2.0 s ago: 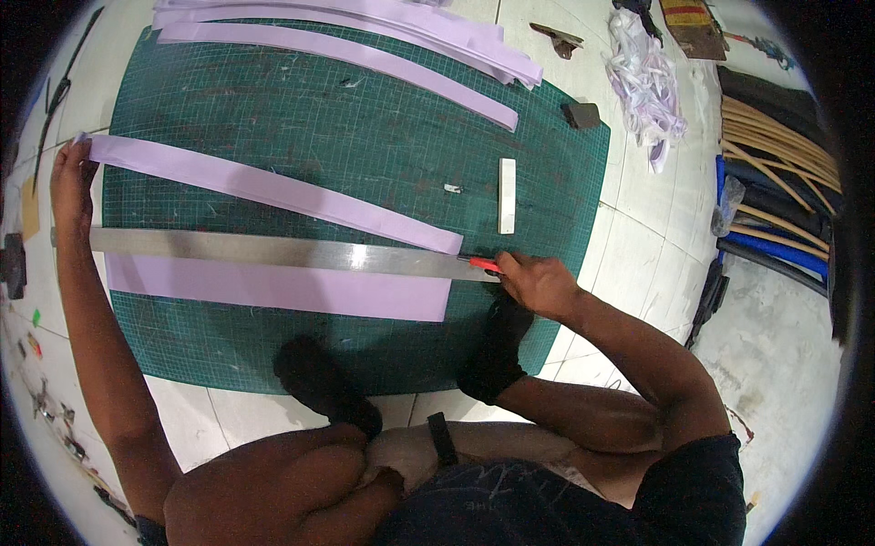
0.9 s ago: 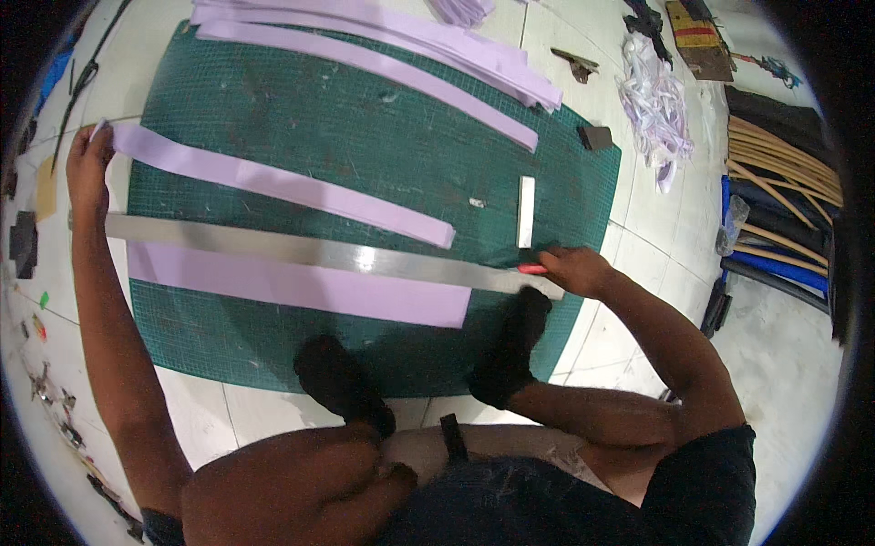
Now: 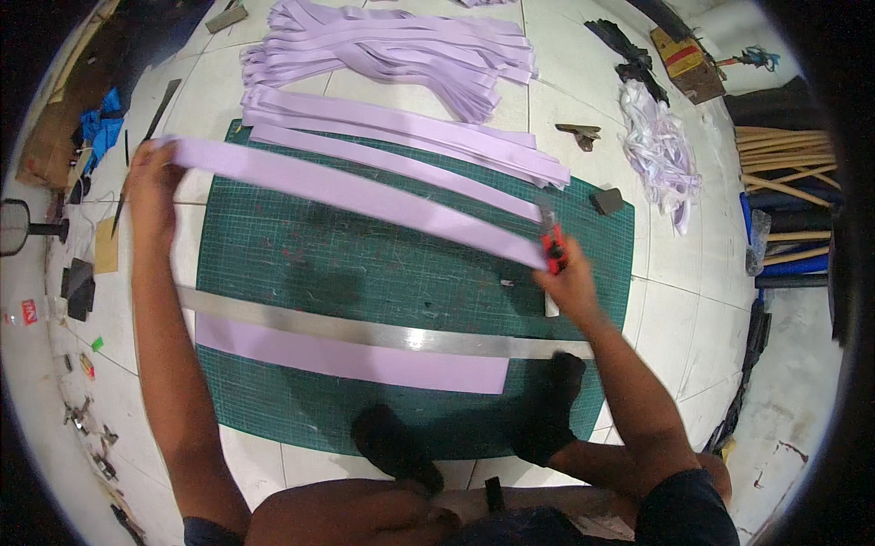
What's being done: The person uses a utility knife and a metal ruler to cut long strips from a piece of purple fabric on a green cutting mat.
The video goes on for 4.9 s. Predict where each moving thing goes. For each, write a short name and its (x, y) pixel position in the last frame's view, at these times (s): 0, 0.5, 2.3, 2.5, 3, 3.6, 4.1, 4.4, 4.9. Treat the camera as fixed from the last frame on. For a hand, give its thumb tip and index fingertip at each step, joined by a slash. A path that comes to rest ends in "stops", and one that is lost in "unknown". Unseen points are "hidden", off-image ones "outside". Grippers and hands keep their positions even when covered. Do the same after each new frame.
red utility knife: (552, 243) (560, 233) (554, 354) (524, 344) (546, 254) (539, 271) (532, 277) (535, 279) (413, 215)
long metal ruler: (376, 333) (376, 333) (334, 332) (326, 344) (369, 340) (365, 342) (366, 344) (369, 347) (324, 336)
long purple fabric strip: (358, 194) (409, 169) (414, 159) stops
short white measuring bar: (551, 300) (551, 300) (551, 300) (551, 300) (555, 302) (519, 326) (514, 324) (512, 321) (363, 285)
left hand: (163, 145)/(165, 140) (240, 138)/(213, 141) (192, 285)/(165, 297) (166, 295)/(145, 303) (239, 331)/(199, 313) (250, 340)/(204, 315) (248, 341)/(203, 315) (253, 343)/(208, 319) (239, 333)/(212, 323)
right hand: (533, 274)/(544, 243) (552, 252)/(566, 233) (551, 375)/(556, 351) (534, 366)/(544, 342) (541, 271)/(550, 242) (520, 296)/(523, 282) (513, 300)/(516, 284) (515, 301)/(518, 282) (390, 247)/(399, 232)

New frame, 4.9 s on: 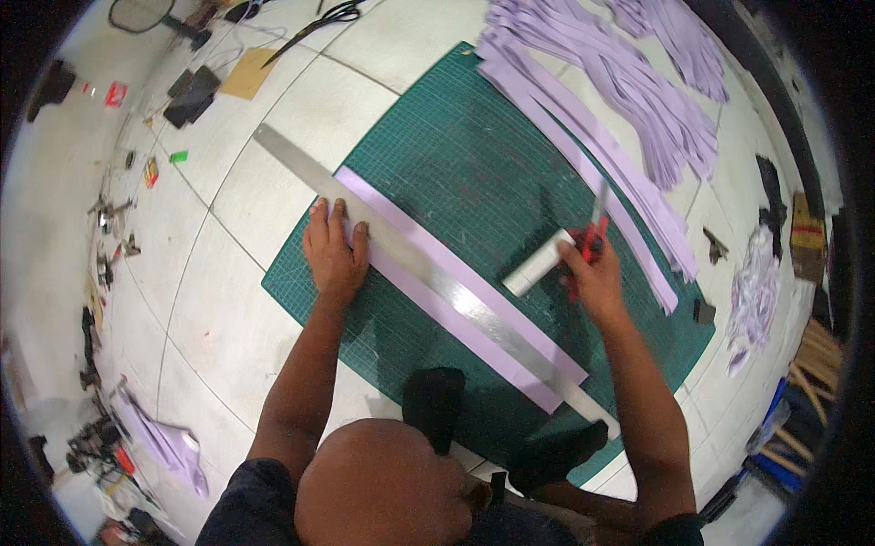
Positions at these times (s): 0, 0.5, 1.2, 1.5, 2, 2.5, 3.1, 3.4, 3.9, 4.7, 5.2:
red utility knife: (595, 232) (422, 118) (416, 120) (412, 120) (553, 197) (650, 335) (627, 342) (628, 341) (691, 354) (700, 358) (681, 297)
long metal ruler: (435, 277) (427, 254) (421, 252) (420, 252) (439, 285) (447, 302) stops
short white measuring bar: (539, 262) (365, 155) (366, 155) (361, 156) (502, 233) (618, 354) (606, 364) (607, 365) (622, 356) stops
left hand: (363, 225)/(341, 200) (367, 228)/(347, 205) (368, 229)/(346, 207) (365, 230)/(344, 208) (354, 223)/(336, 202) (348, 217)/(332, 196) (344, 213)/(326, 193) (345, 212)/(327, 192) (323, 203)/(317, 190) (325, 209)/(314, 170) (348, 214)/(317, 166)
right hand: (564, 244)/(571, 236) (396, 138)/(411, 133) (394, 143)/(409, 135) (391, 142)/(406, 140) (519, 216)/(527, 207) (628, 340)/(631, 333) (611, 351)/(614, 342) (610, 350)/(615, 337) (699, 342)/(689, 345) (695, 349)/(697, 350) (665, 313)/(675, 289)

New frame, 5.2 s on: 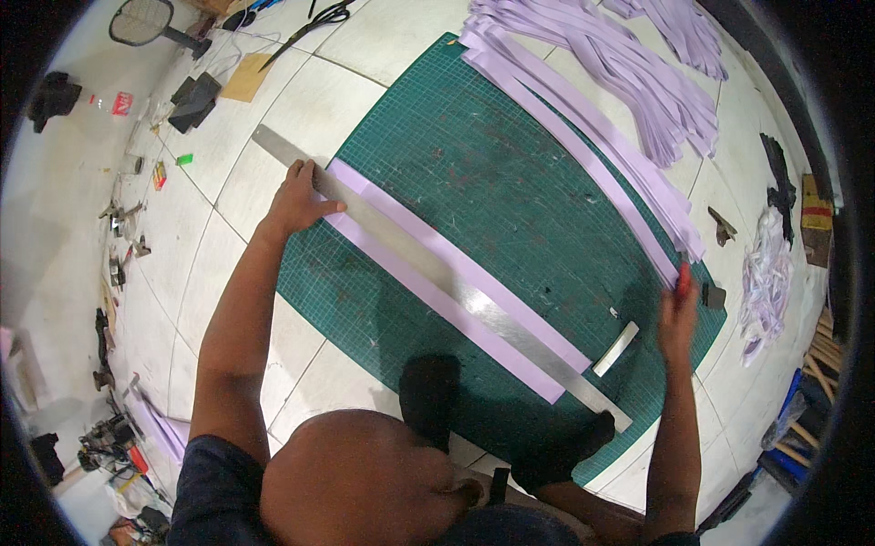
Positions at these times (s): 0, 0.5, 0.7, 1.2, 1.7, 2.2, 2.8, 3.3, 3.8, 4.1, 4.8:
red utility knife: (684, 277) (362, 193) (357, 188) (367, 199) (450, 264) (598, 398) (588, 336) (357, 189) (353, 180) (353, 187) (345, 187)
left hand: (341, 207)/(311, 163) (349, 212)/(312, 164) (350, 213)/(311, 164) (346, 212)/(337, 161) (340, 206)/(337, 162) (323, 198)/(324, 157) (336, 204)/(325, 153) (348, 210)/(328, 151) (345, 211)/(337, 156) (346, 207)/(338, 154) (344, 210)/(344, 163)
right hand: (668, 294)/(677, 269) (382, 217)/(387, 204) (373, 209)/(377, 198) (390, 218)/(392, 208) (469, 286)/(470, 273) (604, 415)/(607, 401) (599, 361)/(605, 347) (378, 212)/(384, 204) (373, 202)/(377, 194) (373, 207)/(377, 200) (364, 208)/(369, 198)

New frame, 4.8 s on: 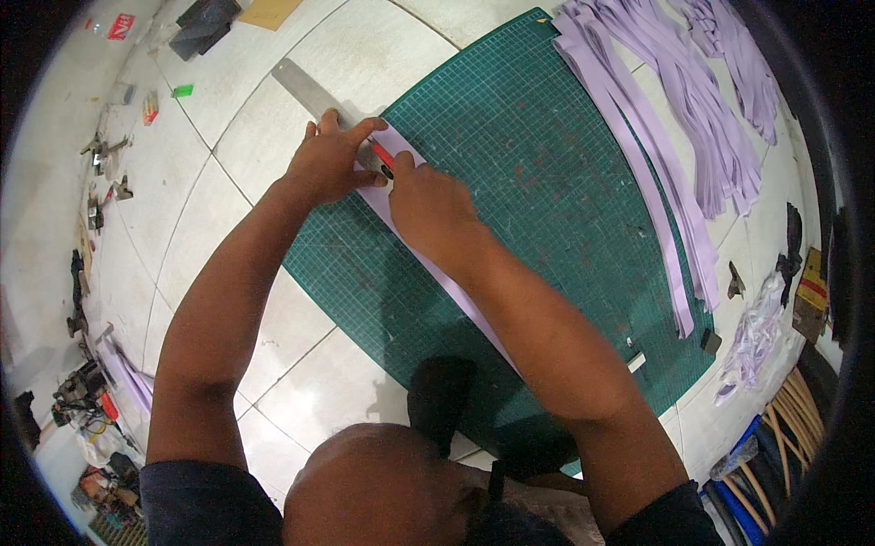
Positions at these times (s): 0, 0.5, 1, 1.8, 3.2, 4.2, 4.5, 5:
red utility knife: (384, 156) (385, 155) (484, 266) (598, 418) (469, 256) (587, 396) (590, 397) (594, 392)
long metal ruler: (379, 173) (379, 173) (379, 173) (379, 173) (379, 173) (473, 271) stops
long purple fabric strip: hidden hidden hidden (483, 268) (489, 244) (498, 259) stops
left hand: (374, 179)/(383, 123) (370, 179)/(382, 124) (362, 174)/(375, 120) (356, 166)/(359, 110) (400, 115)/(389, 113) (339, 172)/(327, 160) (350, 186)/(325, 155) (374, 208)/(336, 157)
right hand: (404, 186)/(411, 174) (403, 183)/(408, 175) (506, 294)/(504, 277) (610, 437)/(613, 428) (481, 285)/(490, 267) (575, 422)/(594, 405) (575, 419)/(596, 402) (574, 412)/(597, 394)

